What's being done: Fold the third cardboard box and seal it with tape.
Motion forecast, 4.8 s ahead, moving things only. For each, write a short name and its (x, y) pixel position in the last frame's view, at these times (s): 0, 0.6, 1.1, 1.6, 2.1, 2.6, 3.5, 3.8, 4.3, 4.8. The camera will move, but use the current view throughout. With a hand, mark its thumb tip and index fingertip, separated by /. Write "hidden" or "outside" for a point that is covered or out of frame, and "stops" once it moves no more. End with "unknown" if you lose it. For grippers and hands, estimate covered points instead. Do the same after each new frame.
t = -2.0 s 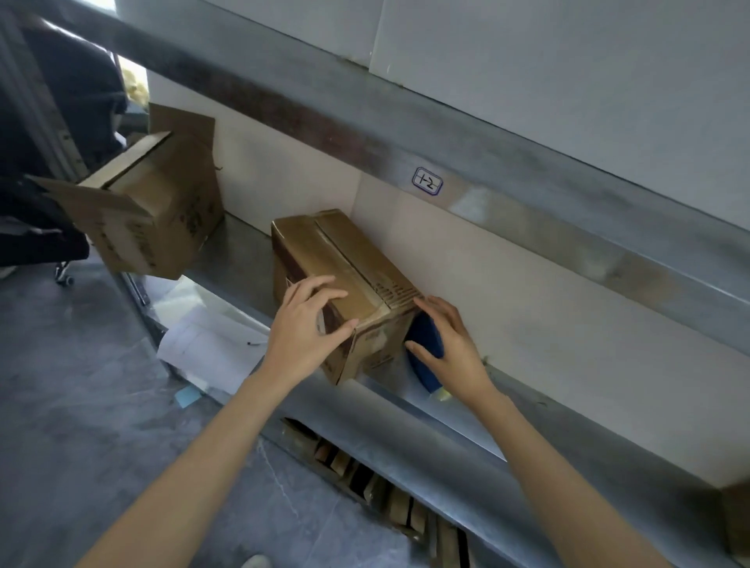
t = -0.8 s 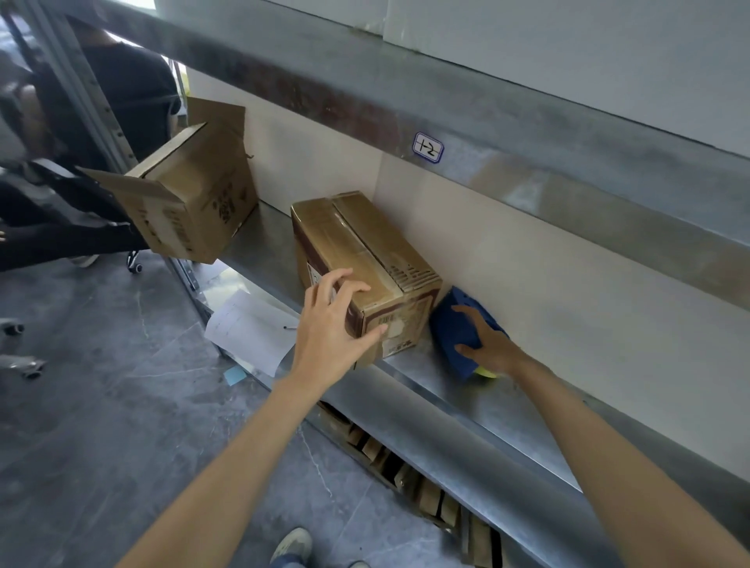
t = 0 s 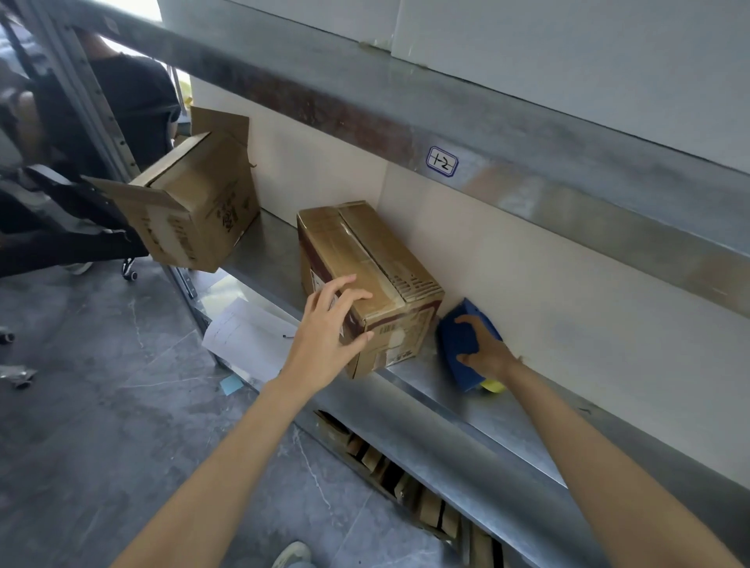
closed cardboard box with maroon stripe and white label: (367, 282) (371, 293) (366, 299) stops
blue tape dispenser: (469, 344) (492, 308) (411, 340) (417, 359) (420, 370) (421, 376) (469, 369) (474, 367) (478, 360) (474, 358)
left hand: (373, 331)/(370, 296) (375, 324)/(366, 293) (348, 297)/(365, 271) (355, 321)/(386, 314) (361, 338)/(388, 318) (351, 335)/(383, 320) (338, 316)/(361, 300) (340, 315)/(361, 297) (341, 315)/(362, 298) (350, 324)/(357, 305)
right hand: (462, 357)/(455, 322) (479, 322)/(483, 288) (406, 364)/(392, 324) (413, 378)/(393, 344) (418, 391)/(399, 351) (420, 395)/(397, 362) (458, 379)/(437, 349) (463, 375)/(442, 344) (471, 369)/(448, 341) (464, 366)/(444, 334)

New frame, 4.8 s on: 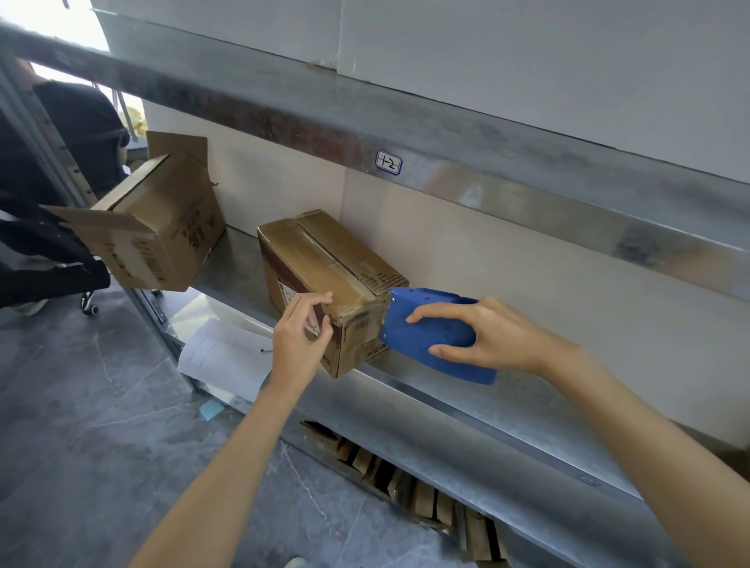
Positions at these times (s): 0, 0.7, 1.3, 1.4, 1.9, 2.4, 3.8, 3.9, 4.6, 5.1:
closed cardboard box with maroon stripe and white label: (330, 288) (331, 281) (329, 279) (330, 277) (329, 277) (329, 275) (312, 288) (311, 287) (330, 280) (349, 284)
blue tape dispenser: (437, 333) (435, 329) (432, 327) (433, 326) (430, 325) (428, 325) (375, 332) (375, 331) (402, 321) (473, 318)
left hand: (324, 321)/(329, 302) (323, 307)/(321, 290) (317, 302)/(320, 292) (317, 299)/(320, 292) (320, 317)/(320, 298) (334, 323)/(321, 300) (307, 344)/(293, 297) (318, 342)/(297, 290) (320, 337)/(305, 289) (319, 338)/(304, 290)
right hand: (430, 343)/(410, 317) (428, 341)/(407, 314) (425, 339)/(405, 312) (425, 339)/(405, 313) (424, 338)/(404, 312) (420, 339)/(400, 313) (368, 346)/(345, 322) (371, 344)/(349, 320) (399, 340)/(377, 318) (465, 334)/(444, 314)

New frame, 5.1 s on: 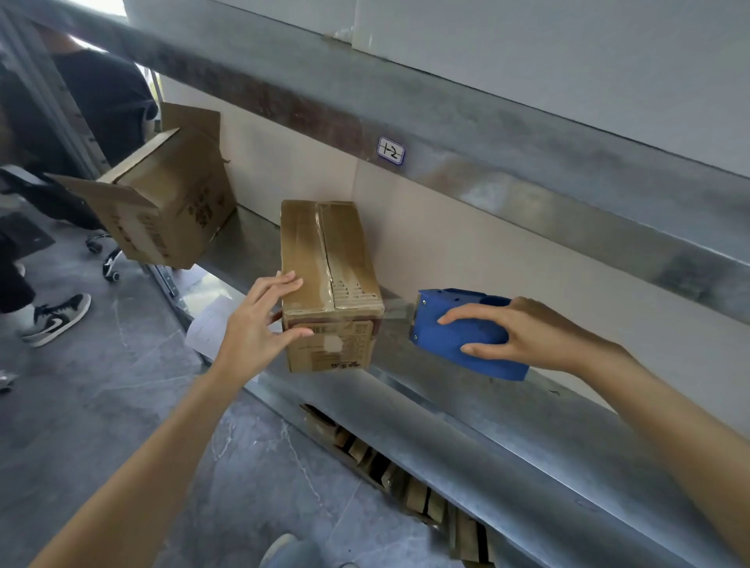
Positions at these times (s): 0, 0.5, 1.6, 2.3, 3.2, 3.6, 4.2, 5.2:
blue tape dispenser: (469, 331) (464, 322) (410, 299) (427, 326) (411, 326) stops
left hand: (312, 331)/(300, 280) (310, 332)/(298, 281) (313, 333)/(298, 283) (313, 330)/(298, 283) (308, 332)/(297, 284) (301, 324)/(297, 282) (319, 320)/(295, 285) (302, 301)/(300, 289)
right hand: (464, 343)/(443, 320) (449, 333)/(425, 306) (406, 314)/(390, 284) (419, 340)/(418, 313) (395, 323)/(408, 275) (360, 314)/(360, 280) (342, 316)/(362, 289) (349, 289)/(362, 289)

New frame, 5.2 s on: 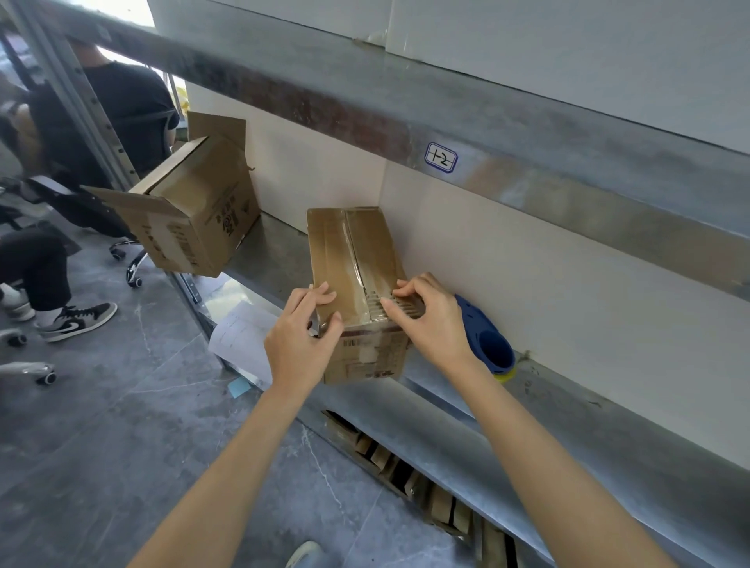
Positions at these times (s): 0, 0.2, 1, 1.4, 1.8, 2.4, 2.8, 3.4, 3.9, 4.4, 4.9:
left hand: (338, 312)/(335, 299) (329, 313)/(331, 298) (322, 313)/(330, 295) (304, 327)/(326, 300) (315, 313)/(328, 297) (355, 331)/(330, 295) (357, 330)/(330, 293) (360, 319)/(331, 291) (362, 309)/(336, 294) (341, 324)/(335, 294) (332, 332)/(330, 295)
right hand: (384, 299)/(397, 299) (389, 307)/(394, 300) (407, 302)/(394, 295) (423, 312)/(399, 280) (412, 298)/(401, 281) (382, 333)/(394, 283) (383, 329)/(394, 289) (377, 322)/(393, 280) (369, 305)/(392, 271) (375, 325)/(392, 279) (395, 326)/(394, 285)

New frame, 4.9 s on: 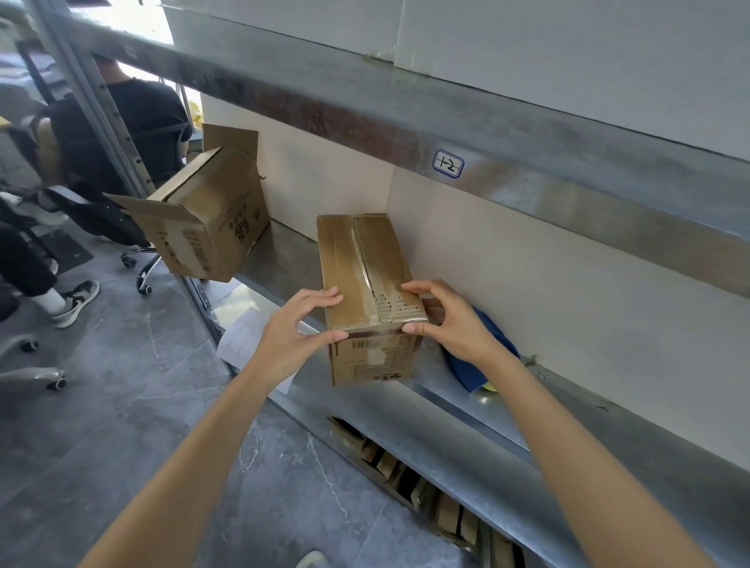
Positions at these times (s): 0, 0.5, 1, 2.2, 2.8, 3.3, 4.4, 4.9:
closed cardboard box with maroon stripe and white label: (369, 297) (370, 298) (364, 292) (351, 273) (358, 271) (360, 274) (357, 271) (352, 267)
left hand: (343, 333)/(341, 297) (355, 338)/(349, 295) (338, 306)/(351, 255) (343, 282)/(338, 258) (344, 237)/(337, 203) (343, 238)/(345, 213) (334, 232)/(339, 212) (315, 270)/(321, 215)
right hand: (404, 327)/(403, 288) (417, 317)/(413, 280) (405, 320)/(411, 290) (365, 298)/(398, 272) (399, 250)/(431, 243) (398, 258)/(434, 242) (410, 258)/(428, 250) (386, 275)/(430, 261)

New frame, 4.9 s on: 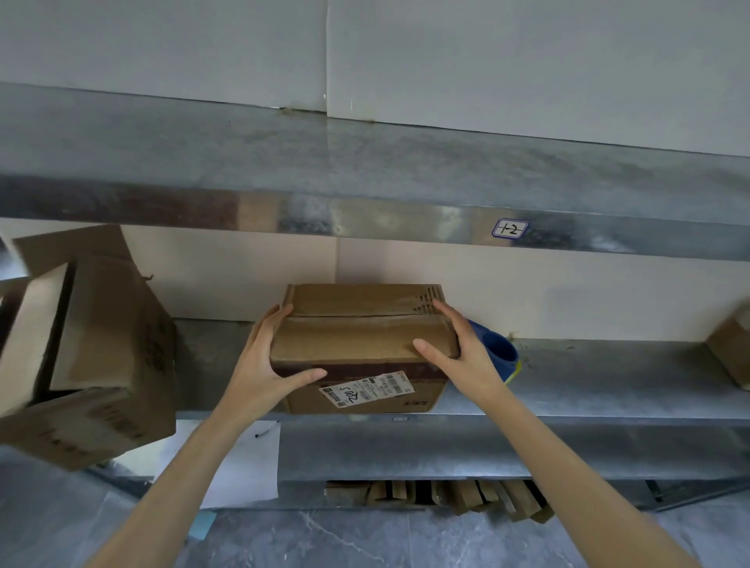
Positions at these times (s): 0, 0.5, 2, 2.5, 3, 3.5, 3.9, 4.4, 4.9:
closed cardboard box with maroon stripe and white label: (364, 345) (355, 334) (651, 334) (669, 335) (672, 350) (658, 348) (657, 345) (672, 345) (672, 345)
left hand: (325, 369)/(292, 303) (311, 360)/(281, 293) (695, 372)/(663, 295) (711, 334)/(663, 275) (729, 332)/(672, 278) outside/(690, 289) outside/(711, 297) (732, 357)/(662, 302) (515, 424)/(432, 361)
right hand: (415, 340)/(431, 301) (401, 357)/(427, 295) outside outside outside outside outside outside/(740, 289) (549, 351)/(538, 299)

